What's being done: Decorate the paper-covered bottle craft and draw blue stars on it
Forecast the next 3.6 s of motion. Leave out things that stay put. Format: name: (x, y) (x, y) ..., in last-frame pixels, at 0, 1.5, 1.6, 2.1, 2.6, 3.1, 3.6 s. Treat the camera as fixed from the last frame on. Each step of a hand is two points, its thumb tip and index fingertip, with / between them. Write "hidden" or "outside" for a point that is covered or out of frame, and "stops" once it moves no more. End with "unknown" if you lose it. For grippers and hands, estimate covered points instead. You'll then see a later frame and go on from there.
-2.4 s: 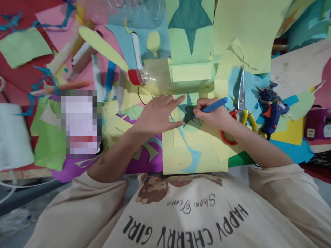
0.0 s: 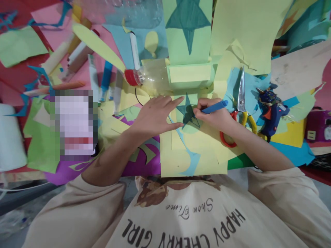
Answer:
left hand: (188, 124)/(181, 99) (186, 123)/(181, 98) (187, 123)/(182, 98) (186, 123)/(181, 98) (181, 120)/(180, 96) (182, 121)/(180, 96) (183, 122)/(180, 96)

